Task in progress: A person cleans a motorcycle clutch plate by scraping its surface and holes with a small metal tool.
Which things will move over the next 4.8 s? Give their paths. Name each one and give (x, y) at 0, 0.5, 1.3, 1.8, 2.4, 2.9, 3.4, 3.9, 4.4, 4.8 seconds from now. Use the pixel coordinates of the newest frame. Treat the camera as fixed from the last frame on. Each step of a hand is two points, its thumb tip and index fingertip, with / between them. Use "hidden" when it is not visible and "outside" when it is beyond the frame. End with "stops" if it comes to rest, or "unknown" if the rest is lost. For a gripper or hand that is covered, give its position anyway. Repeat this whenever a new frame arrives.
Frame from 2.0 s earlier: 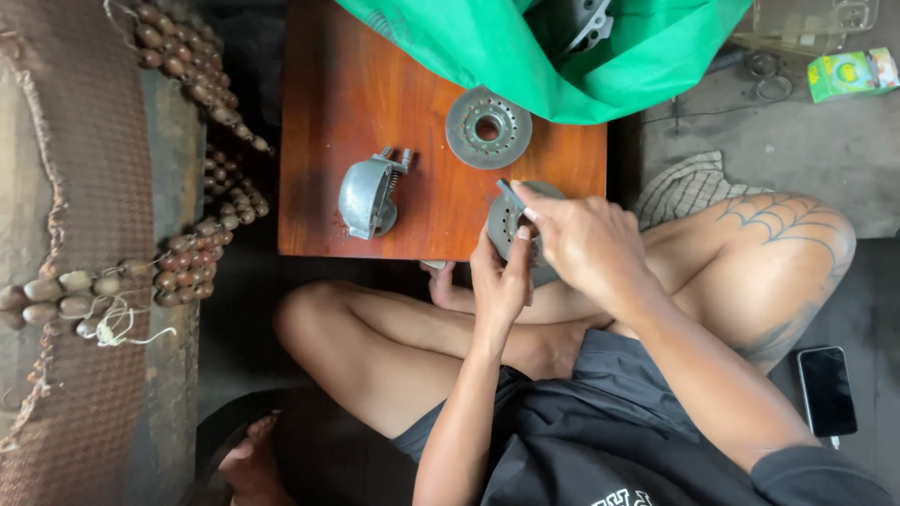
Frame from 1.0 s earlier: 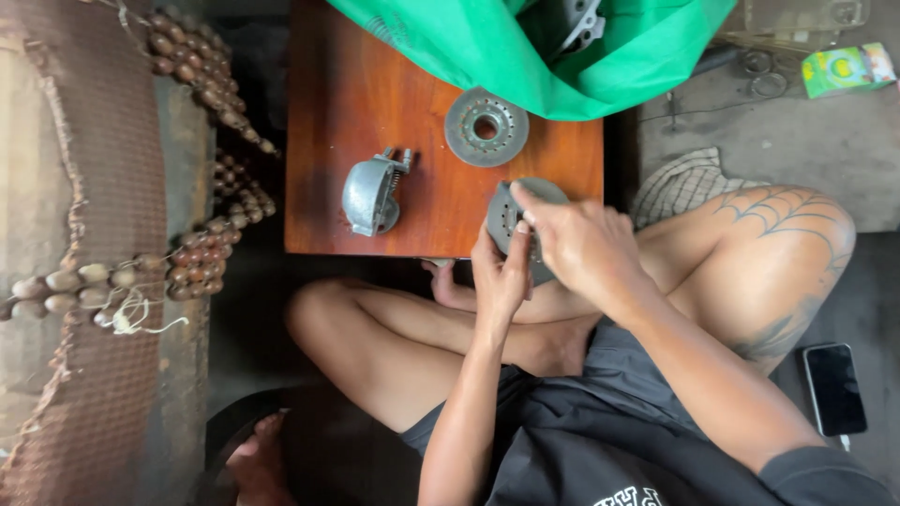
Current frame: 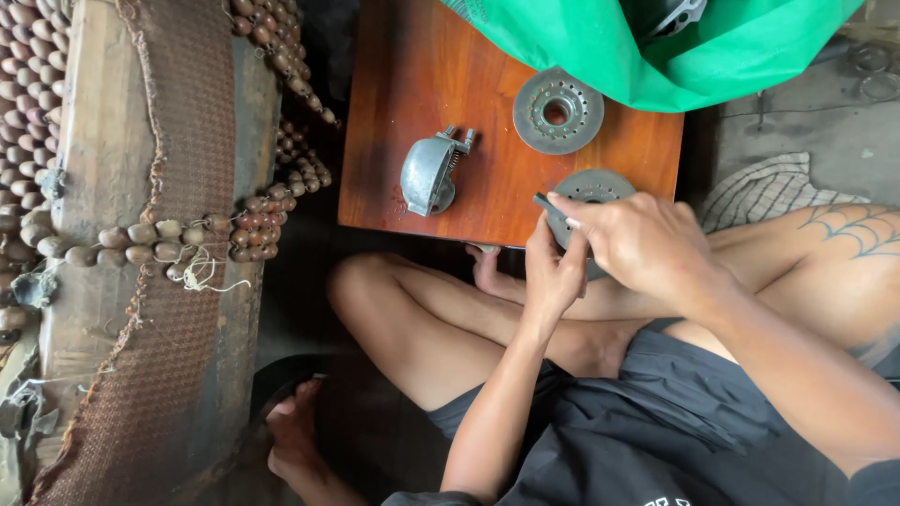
round perforated metal clutch plate: (591, 212) (590, 215) (610, 219) (622, 224) (625, 222) (602, 218) (585, 223) (575, 223) (575, 222) (570, 214)
small black-handled wire brush: (584, 226) (589, 226) (720, 199) hidden hidden (663, 187) (638, 221) (638, 215) (645, 212) (625, 217)
left hand: (577, 221)/(582, 227) (578, 221)/(583, 229) (605, 221)/(599, 220) (619, 235)/(616, 222) (591, 246)/(568, 225) (606, 268)/(570, 174) (605, 267)/(573, 177) (605, 268)/(556, 176) (608, 259)/(562, 175) (608, 261)/(558, 169)
right hand: (593, 216)/(555, 195) (599, 214)/(562, 197) (709, 211)/(675, 180) unknown

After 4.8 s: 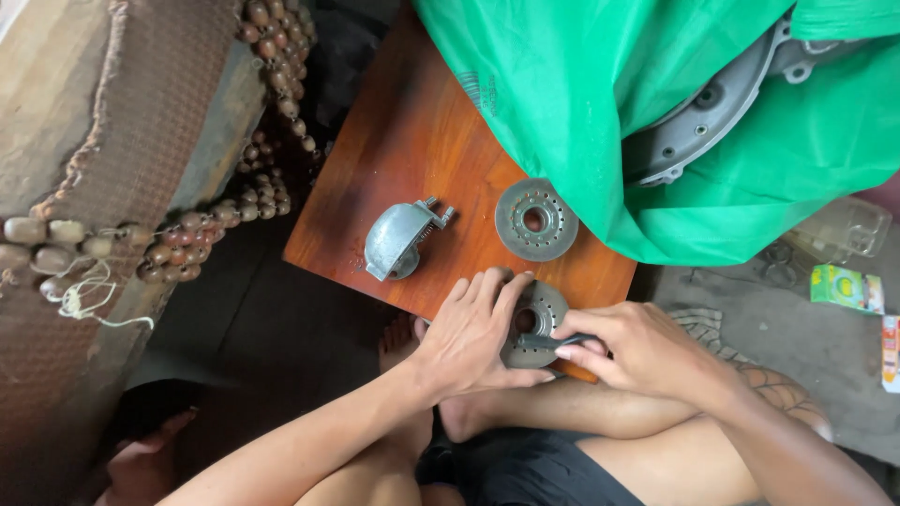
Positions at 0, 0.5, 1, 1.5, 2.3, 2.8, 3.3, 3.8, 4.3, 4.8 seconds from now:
small black-handled wire brush: (578, 340) (583, 347) (580, 352) (576, 346) (597, 335) (592, 356) (581, 364) (594, 326) (618, 342) (619, 339)
left hand: (551, 383)/(528, 272) (544, 367)/(529, 268) (547, 365)/(527, 268) (498, 355)/(526, 270) (504, 349)/(521, 268) (502, 353)/(519, 270) (498, 352)/(517, 269) (502, 350)/(517, 269) (493, 355)/(517, 271) (492, 355)/(517, 271)
right hand: (569, 353)/(569, 348) (564, 357)/(558, 342) (563, 359)/(559, 344) (559, 353)/(556, 338) (582, 338)/(578, 326) (574, 357)/(568, 344) (560, 375)/(556, 360) (549, 371)/(588, 284) (613, 340)/(596, 329) (614, 335)/(586, 329)

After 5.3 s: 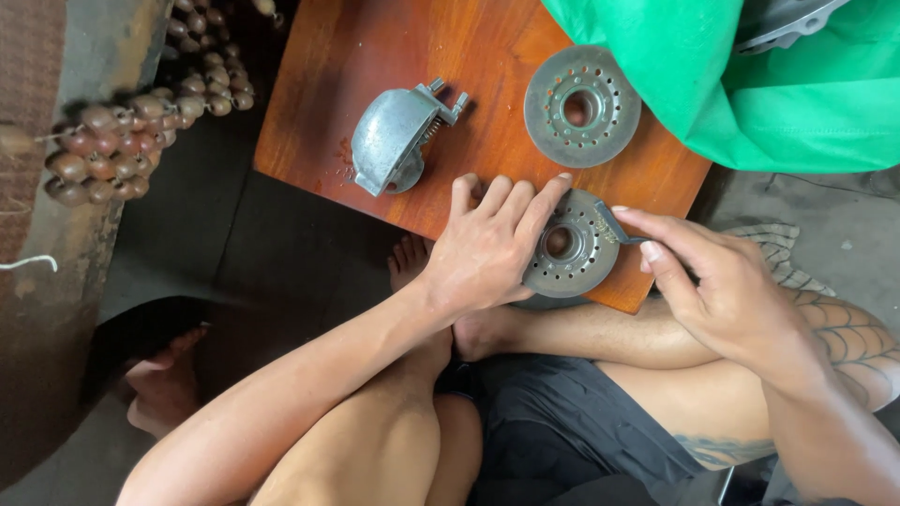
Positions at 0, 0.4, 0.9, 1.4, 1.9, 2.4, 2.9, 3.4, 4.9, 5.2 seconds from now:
small black-handled wire brush: (664, 254) (656, 261) (661, 265) (636, 269) (653, 277) (651, 275) (612, 308) (658, 282) (613, 258) (611, 258)
left hand: (525, 276)/(559, 172) (531, 269)/(560, 169) (585, 294)/(560, 167) stops
right hand: (654, 260)/(625, 216) (654, 267)/(618, 222) (638, 268)/(622, 217) (627, 259)/(606, 205) (639, 274)/(619, 234) (639, 271)/(616, 227) (596, 312)/(567, 264) (634, 267)/(611, 217) (606, 243)/(597, 190) (600, 243)/(592, 192)

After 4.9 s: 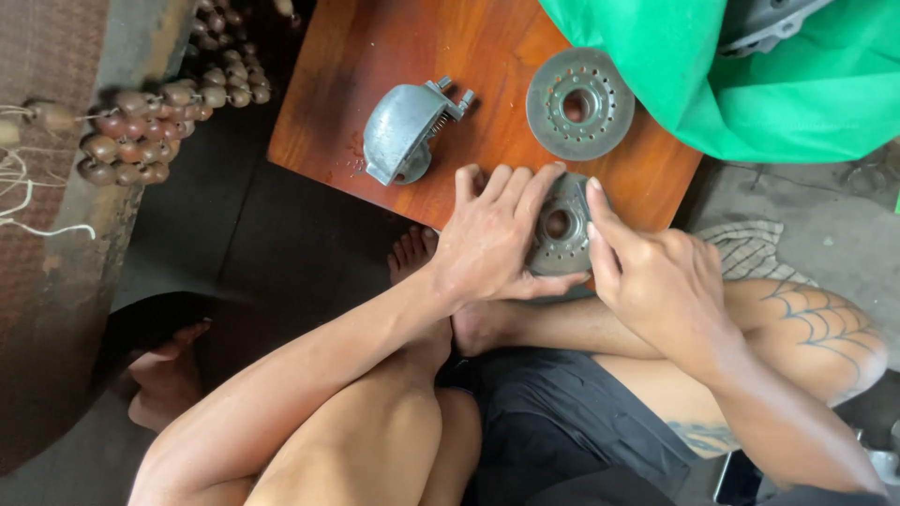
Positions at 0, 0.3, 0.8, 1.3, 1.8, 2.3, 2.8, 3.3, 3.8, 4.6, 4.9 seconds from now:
small black-handled wire brush: (613, 252) (611, 252) (623, 269) (676, 308) (668, 292) (637, 254) (637, 285) (632, 251) (634, 296) (629, 271) (627, 275)
right hand: (607, 238)/(599, 187) (601, 238)/(594, 189) (611, 254)/(603, 207) (673, 275)/(631, 229) (660, 271)/(650, 217) (621, 240)/(613, 195) (628, 274)/(616, 225) (619, 236)/(611, 192) (623, 285)/(617, 232) (611, 254)/(606, 210) (610, 258)/(607, 217)

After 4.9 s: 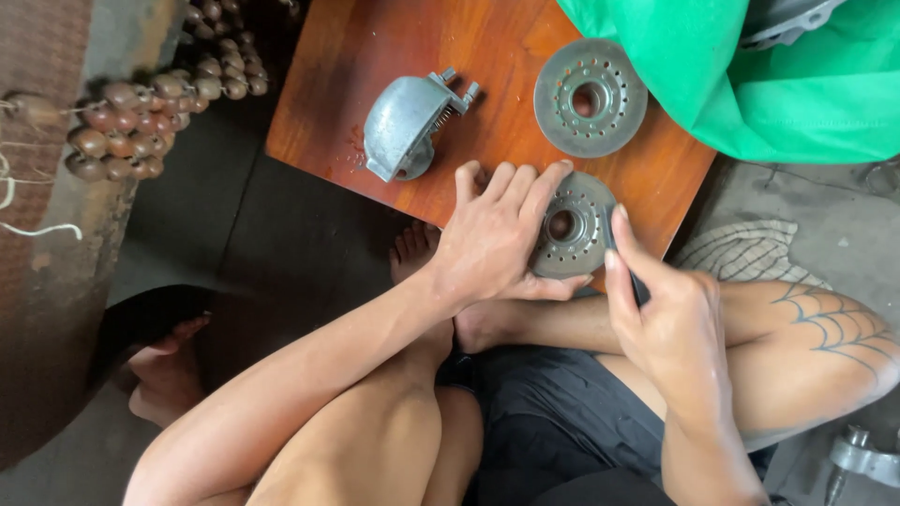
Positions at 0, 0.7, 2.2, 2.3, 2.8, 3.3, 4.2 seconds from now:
small black-handled wire brush: (637, 282) (628, 310) (640, 265) (638, 264) (642, 265) (637, 292) (651, 274)
left hand: (585, 284)/(561, 160) (589, 284)/(556, 161) (581, 315)/(567, 191) (596, 304)/(584, 177) (588, 287)/(577, 169) (581, 283)/(573, 169) (588, 292)/(585, 170)
right hand: (619, 264)/(617, 223) (610, 292)/(606, 247) (620, 241)/(623, 187) (618, 241)/(618, 190) (625, 246)/(628, 201) (616, 275)/(621, 233) (634, 252)/(631, 207)

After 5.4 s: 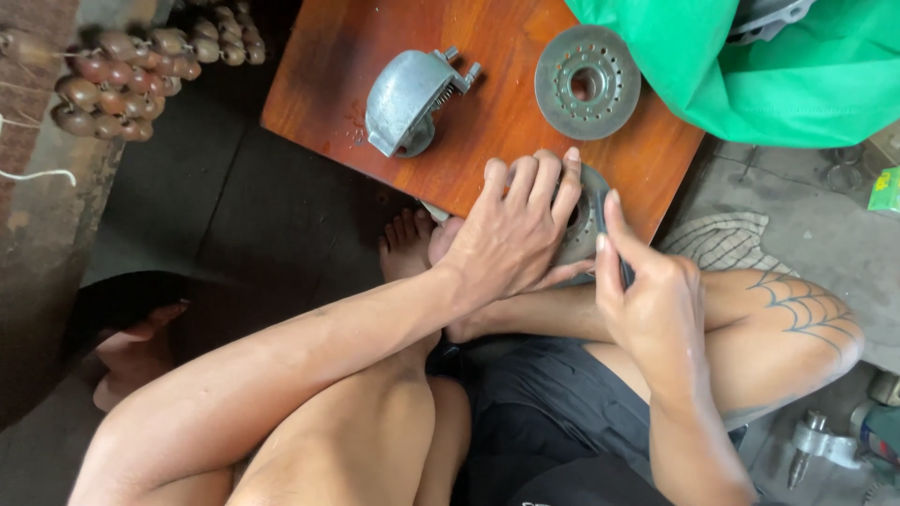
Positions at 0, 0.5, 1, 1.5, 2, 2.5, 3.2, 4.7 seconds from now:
small black-handled wire brush: (623, 270) (643, 286) (630, 272) (621, 270) (613, 287) (610, 292) (622, 263) (621, 276)
left hand: (602, 254)/(567, 147) (556, 250)/(517, 187) (562, 273)/(582, 159) (547, 216)/(577, 156) (537, 231)/(580, 154) (549, 230)/(581, 154) (585, 278)/(563, 159) (580, 268)/(564, 157)
right hand: (611, 249)/(610, 208) (625, 269)/(641, 222) (613, 253)/(623, 209) (606, 247)/(610, 199) (594, 264)/(602, 215) (593, 267)/(596, 218) (601, 240)/(605, 196) (610, 261)/(602, 214)

